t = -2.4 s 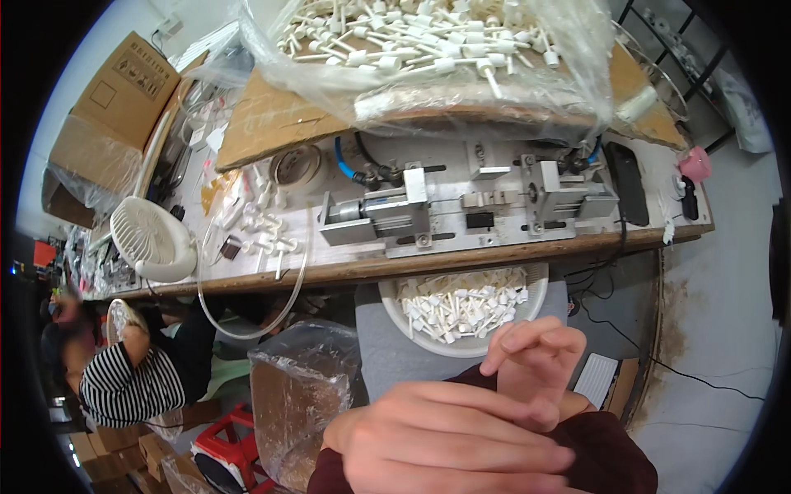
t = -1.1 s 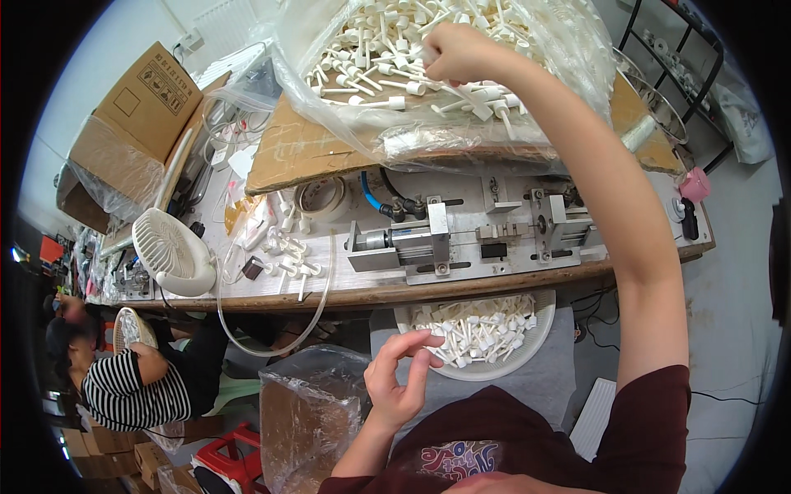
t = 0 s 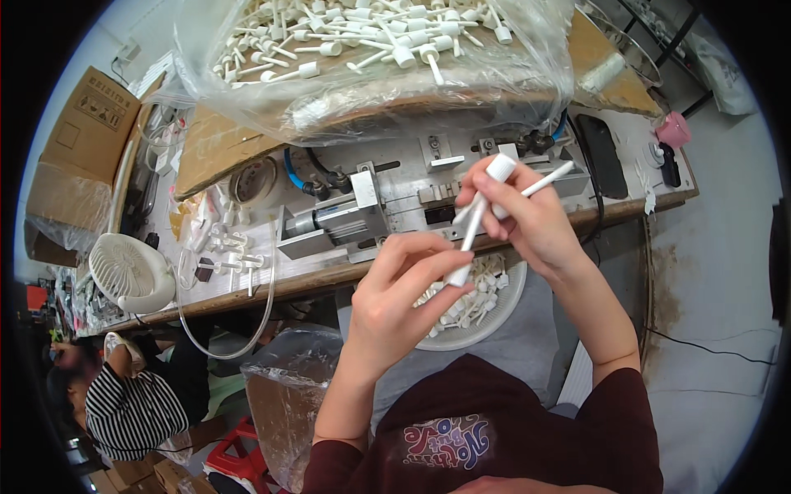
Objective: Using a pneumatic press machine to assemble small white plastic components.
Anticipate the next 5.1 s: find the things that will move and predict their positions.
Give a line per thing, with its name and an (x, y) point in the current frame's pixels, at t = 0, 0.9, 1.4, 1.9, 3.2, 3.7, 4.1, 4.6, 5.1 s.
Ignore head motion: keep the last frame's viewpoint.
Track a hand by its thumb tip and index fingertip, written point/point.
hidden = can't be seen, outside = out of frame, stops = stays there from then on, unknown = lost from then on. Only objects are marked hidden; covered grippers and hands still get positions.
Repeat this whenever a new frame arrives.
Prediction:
white plastic capped stem: (466, 245) (435, 194) (438, 203) hidden hidden hidden hidden hidden hidden
white plastic capped stem: (491, 180) (514, 234) (504, 242) (443, 219) hidden hidden hidden hidden hidden
white plastic capped stem: (535, 188) (553, 287) (529, 291) (539, 245) (435, 197) (436, 188) (436, 186) (454, 248) hidden
left hand: (462, 276)/(460, 245) (449, 241)/(446, 221) (466, 259)/(460, 228) (452, 256)/(450, 231) (447, 251)/(446, 230) (448, 242)/(447, 222) (447, 243)/(447, 222) (461, 303)/(460, 281) (466, 323)/(456, 280)
right hand: (476, 177)/(467, 178) (502, 242)/(498, 218) (495, 250)/(495, 226) (487, 231)/(496, 203) (358, 63)/(364, 54) (359, 69)/(348, 64) (365, 81)/(356, 73) (385, 57)/(375, 54) (390, 1)/(394, 3)

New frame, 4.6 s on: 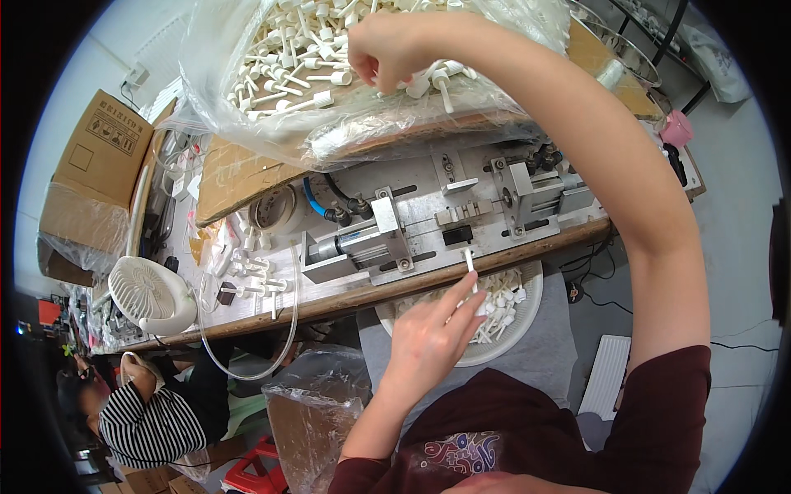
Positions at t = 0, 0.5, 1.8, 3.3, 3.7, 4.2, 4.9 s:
white plastic capped stem: hidden (398, 42) (462, 315) (451, 212) (451, 214) hidden hidden
white plastic capped stem: hidden hidden hidden hidden (478, 161) (463, 239) (453, 220)
white plastic capped stem: hidden hidden hidden hidden (514, 113) (528, 201) (513, 259)
white plastic capped stem: hidden hidden hidden hidden (538, 133) (537, 221) (543, 277)
left hand: (480, 319)/(478, 298) (485, 338)/(475, 297) (464, 350)/(457, 322) (464, 261)/(463, 241) (472, 262)/(456, 232) (469, 277)/(467, 251) (478, 273)/(471, 244)
right hand: (393, 84)/(383, 80) (394, 29)/(398, 30) (464, 266)/(458, 274) (417, 43)/(409, 28) (482, 141)/(473, 144) (505, 215)/(494, 207) (520, 258)/(499, 228)

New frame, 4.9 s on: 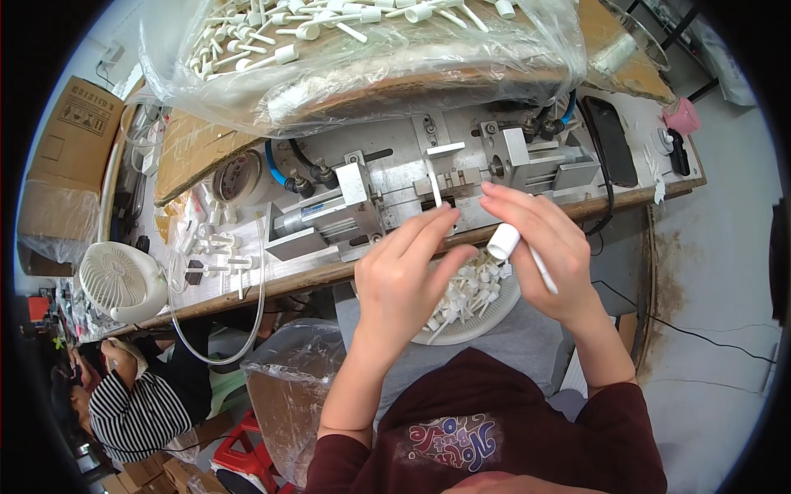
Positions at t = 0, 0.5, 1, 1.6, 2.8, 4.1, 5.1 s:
white plastic capped stem: (504, 240) (444, 218) (429, 239) (437, 286) (488, 276) hidden hidden
white plastic capped stem: (540, 266) (519, 233) (512, 207) (448, 211) (451, 205) hidden hidden
left hand: (463, 251)/(455, 218) (454, 252)/(447, 224) (443, 277)/(422, 239) (449, 258)/(450, 231) (485, 276)/(493, 235) (467, 326)/(449, 294) (467, 324)/(441, 292)
right hand: (512, 238)/(489, 203) (492, 225)/(502, 172) (498, 216)/(480, 198) (483, 211)/(461, 202) (486, 286)/(490, 268) (419, 17)/outside outside

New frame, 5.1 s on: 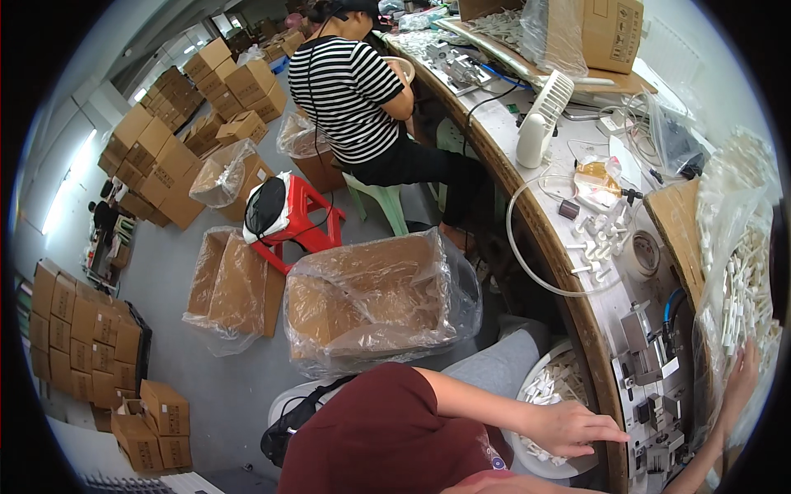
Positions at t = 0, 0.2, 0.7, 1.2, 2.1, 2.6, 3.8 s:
white plastic capped stem: hidden hidden (659, 378) (655, 391) (647, 405) (643, 401) (643, 396)
left hand: (584, 454)/(625, 436) (598, 442)/(632, 425) (634, 414)/(650, 398) (627, 424)/(653, 405) (619, 431)/(631, 420) (618, 424)/(627, 419) (615, 419)/(626, 411)
right hand: (745, 354)/(753, 339) (750, 354)/(757, 342) (647, 399)/(668, 376) (651, 407)/(664, 388) (711, 384)/(709, 377) (738, 373)/(749, 355) (737, 373)/(741, 359)

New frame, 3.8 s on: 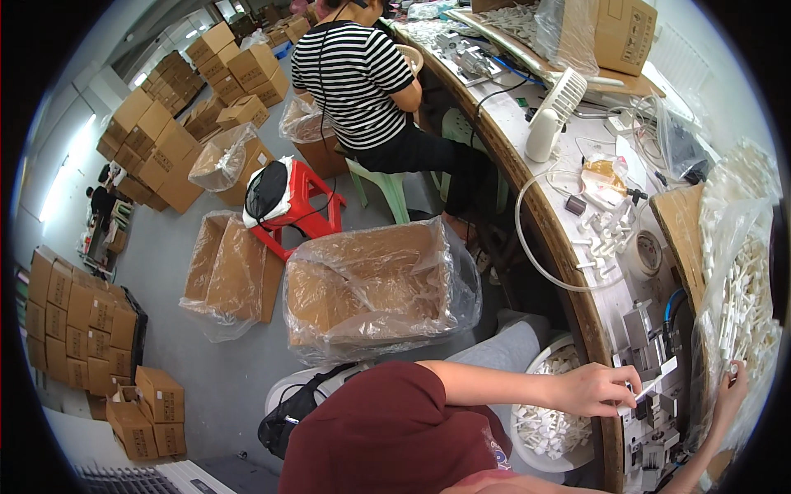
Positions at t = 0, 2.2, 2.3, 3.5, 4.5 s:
white plastic capped stem: hidden (652, 448) (650, 448) (651, 403) hidden
white plastic capped stem: hidden (664, 463) (662, 464) (663, 459) (654, 403)
left hand: (615, 414)/(626, 407) (620, 419)/(636, 416) (620, 418)/(636, 416) (622, 417)/(636, 415) (718, 349)/(726, 327)
right hand: (731, 378)/(736, 365) (666, 448)/(669, 446) (665, 448)/(667, 447) (657, 471)/(669, 452) (624, 425)/(628, 424)

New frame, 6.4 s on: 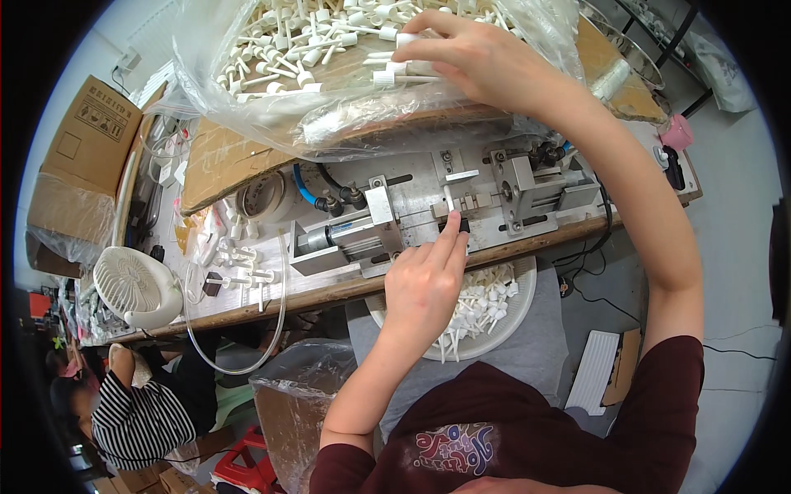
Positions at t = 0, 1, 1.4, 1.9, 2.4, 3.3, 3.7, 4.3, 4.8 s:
white plastic capped stem: (414, 41) (423, 189) (454, 223) (449, 203) (456, 220) hidden hidden hidden hidden
white plastic capped stem: hidden hidden (502, 193) (536, 216) (488, 233) (451, 199) (453, 208) hidden hidden
white plastic capped stem: hidden hidden hidden hidden hidden hidden (466, 230) (449, 203) (456, 219)
bunch of white plastic capped stems: hidden hidden hidden hidden hidden (457, 39) (491, 199) (529, 209) (497, 246)
left hand: (459, 259)/(460, 238) (451, 240)/(438, 223) (458, 261)/(459, 231) (452, 259)/(457, 235) (473, 280)/(482, 243) (458, 256)/(459, 236) (469, 272)/(456, 218) (459, 257)/(461, 233) (487, 274)/(474, 232)
right hand: (434, 69)/(406, 56) (457, 226)/(441, 213) (515, 214)/(503, 208) (535, 217)/(538, 214) (499, 207)/(492, 196) (471, 49)/(465, 34) (486, 218)/(473, 197) (528, 215)/(522, 193) (503, 256)/(492, 231)

